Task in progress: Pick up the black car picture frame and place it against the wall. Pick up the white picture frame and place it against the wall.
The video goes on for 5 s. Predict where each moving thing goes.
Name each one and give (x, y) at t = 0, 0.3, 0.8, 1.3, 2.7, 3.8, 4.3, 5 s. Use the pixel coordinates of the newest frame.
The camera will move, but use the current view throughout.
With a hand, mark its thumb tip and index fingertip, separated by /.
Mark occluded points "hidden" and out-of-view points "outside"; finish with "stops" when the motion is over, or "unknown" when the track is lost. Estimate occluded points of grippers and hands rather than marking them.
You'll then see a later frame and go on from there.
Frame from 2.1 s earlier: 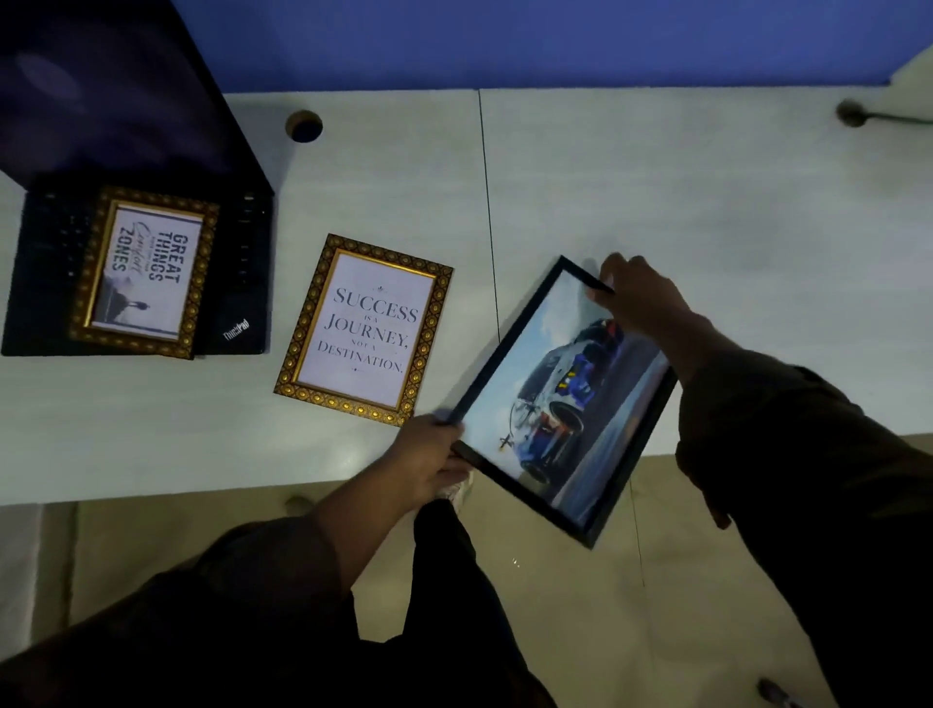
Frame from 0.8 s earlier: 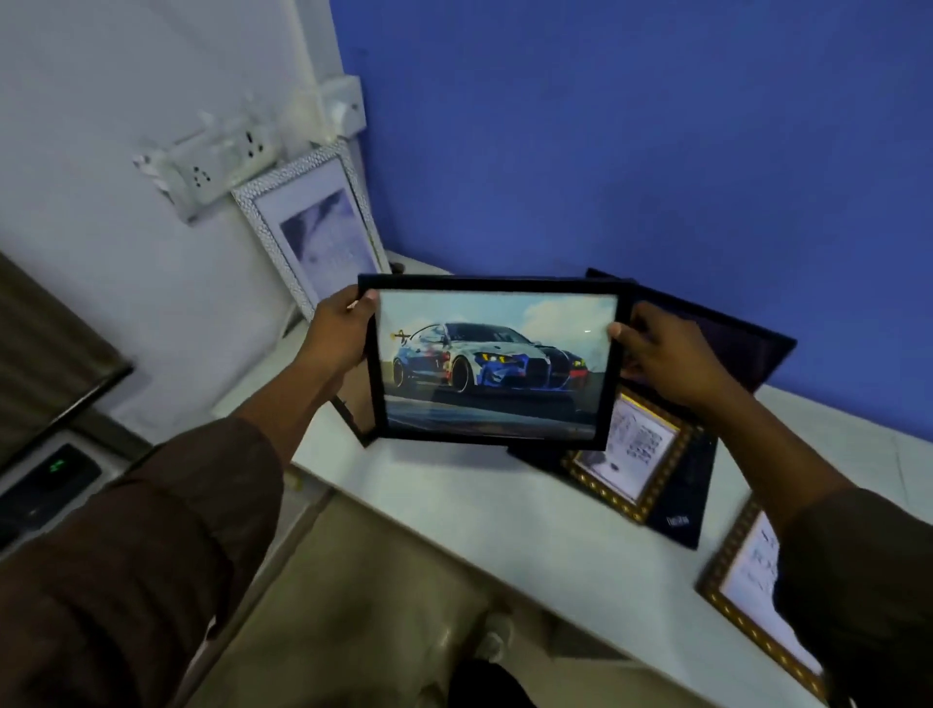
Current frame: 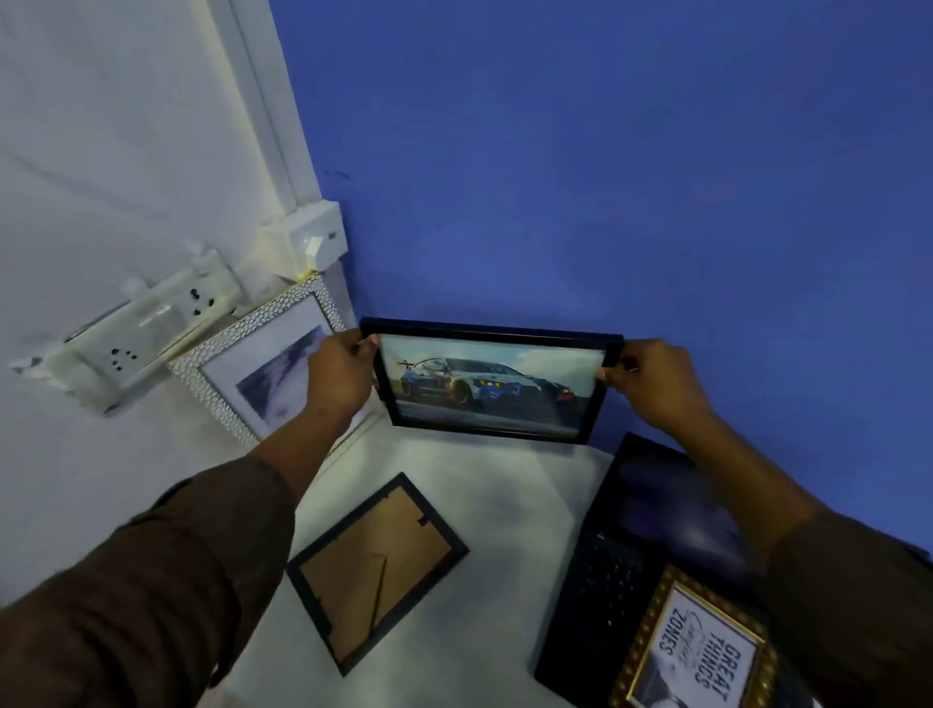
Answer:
black car picture frame: (488, 382) (512, 388) (523, 397) stops
white patterned "Small Steps" picture frame: (277, 372) (277, 372) (277, 372) (277, 372) (293, 378) (422, 513) (622, 594) outside
left hand: (372, 337)/(379, 349) (412, 348)/(422, 354) (440, 343)/(445, 349) (431, 360)/(420, 367) (243, 437)/(247, 437) (398, 465)/(398, 468) (554, 558)/(564, 534) outside
right hand: (600, 371)/(613, 376) (599, 376)/(611, 385) (607, 385)/(613, 397) (595, 382)/(628, 380) (335, 340)/(337, 327) (551, 448)/(550, 424) (926, 590)/(853, 614) outside

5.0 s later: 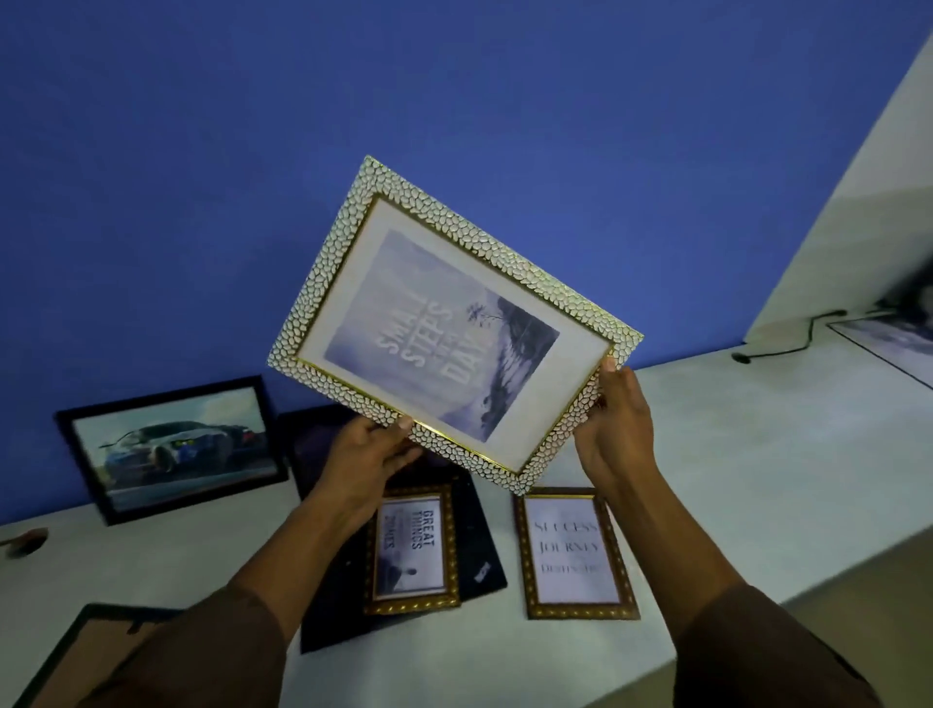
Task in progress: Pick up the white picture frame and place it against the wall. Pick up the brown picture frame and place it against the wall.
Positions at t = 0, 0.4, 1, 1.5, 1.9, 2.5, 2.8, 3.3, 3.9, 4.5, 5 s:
white patterned "Small Steps" picture frame: (445, 328) (532, 308) (526, 358) stops
brown-gold "Success" picture frame: (571, 552) (571, 552) (571, 552) (571, 552) (571, 552) (559, 563) (559, 569) (539, 546) (283, 606) (38, 640) outside
left hand: (409, 424)/(413, 414) (493, 354)/(495, 351) (497, 377)/(494, 374) (490, 374)/(484, 371) (507, 381)/(485, 382) (538, 485)/(502, 493) (546, 517)/(541, 537) (515, 519)/(522, 510) (169, 679)/(192, 657) outside outside
right hand: (604, 364)/(590, 356) (634, 347)/(628, 353) (587, 383)/(586, 383) (575, 388)/(576, 390) (580, 397)/(584, 391) (610, 510)/(613, 508) (613, 525)/(616, 529) (595, 499)/(599, 522) (322, 551)/(324, 572) (52, 566)/(59, 583) outside

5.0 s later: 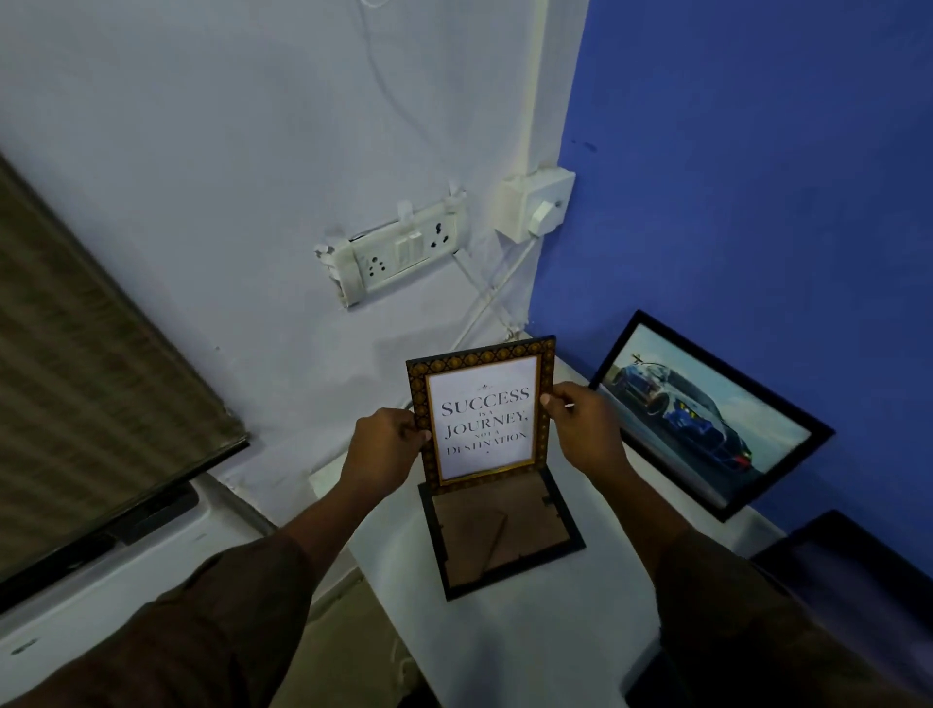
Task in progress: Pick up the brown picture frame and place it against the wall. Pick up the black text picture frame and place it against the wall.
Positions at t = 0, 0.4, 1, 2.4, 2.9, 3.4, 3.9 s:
brown-gold "Success" picture frame: (484, 413) (468, 384) (456, 370) (452, 361) stops
dark "Stay Focused" picture frame: (500, 528) (500, 528) (500, 528) (499, 521) (546, 485) (638, 572) outside
left hand: (422, 434)/(421, 441) (411, 389)/(407, 407) (405, 381)/(407, 393) (478, 576)/(444, 538) (490, 518)/(499, 489) (576, 584)/(595, 571) outside
right hand: (546, 396)/(542, 406) (519, 370)/(515, 377) (500, 353)/(493, 351) (567, 543)/(572, 543) (596, 487)/(591, 501) (756, 664)/(734, 665) outside

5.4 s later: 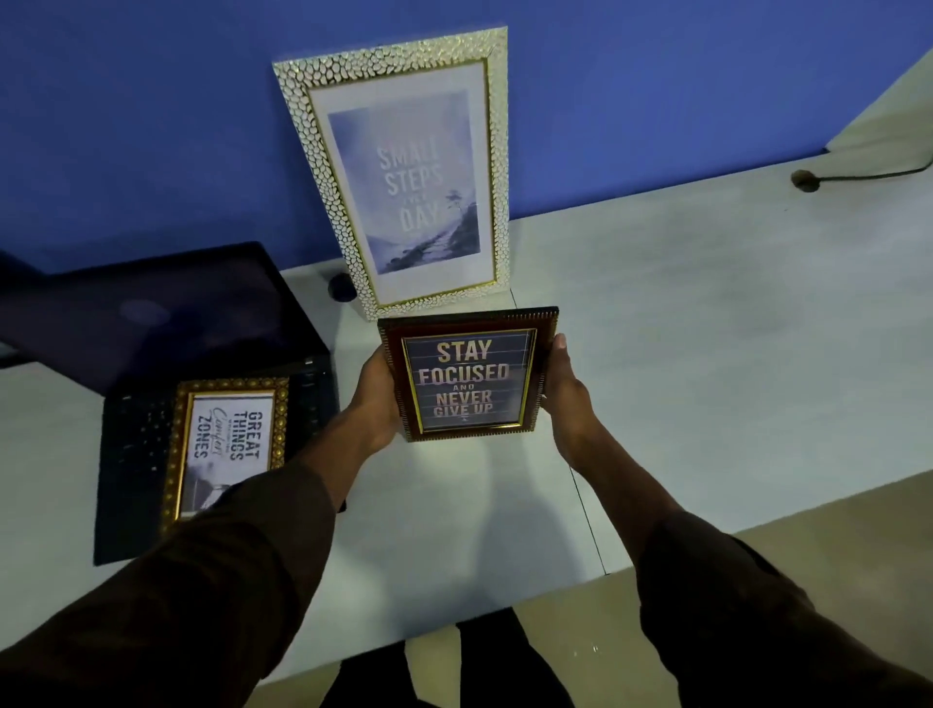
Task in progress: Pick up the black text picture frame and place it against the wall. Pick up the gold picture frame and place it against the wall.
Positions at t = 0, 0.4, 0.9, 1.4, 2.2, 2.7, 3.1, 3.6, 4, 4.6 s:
gold "Great Things" picture frame: (226, 450) (226, 450) (226, 450) (226, 450) (229, 459) (186, 480) (43, 538) outside outside outside
left hand: (401, 339)/(440, 350) (390, 337)/(432, 346) (330, 401)/(370, 409) (41, 590)/(123, 569) (142, 490)/(172, 502) (62, 501)/(51, 501) outside outside outside outside
right hand: (560, 342)/(515, 349) (558, 346)/(527, 352) (578, 420)/(550, 426) (331, 523)/(327, 518) (259, 485)/(262, 482) (209, 498)/(212, 484) (12, 481)/(19, 484) outside outside outside

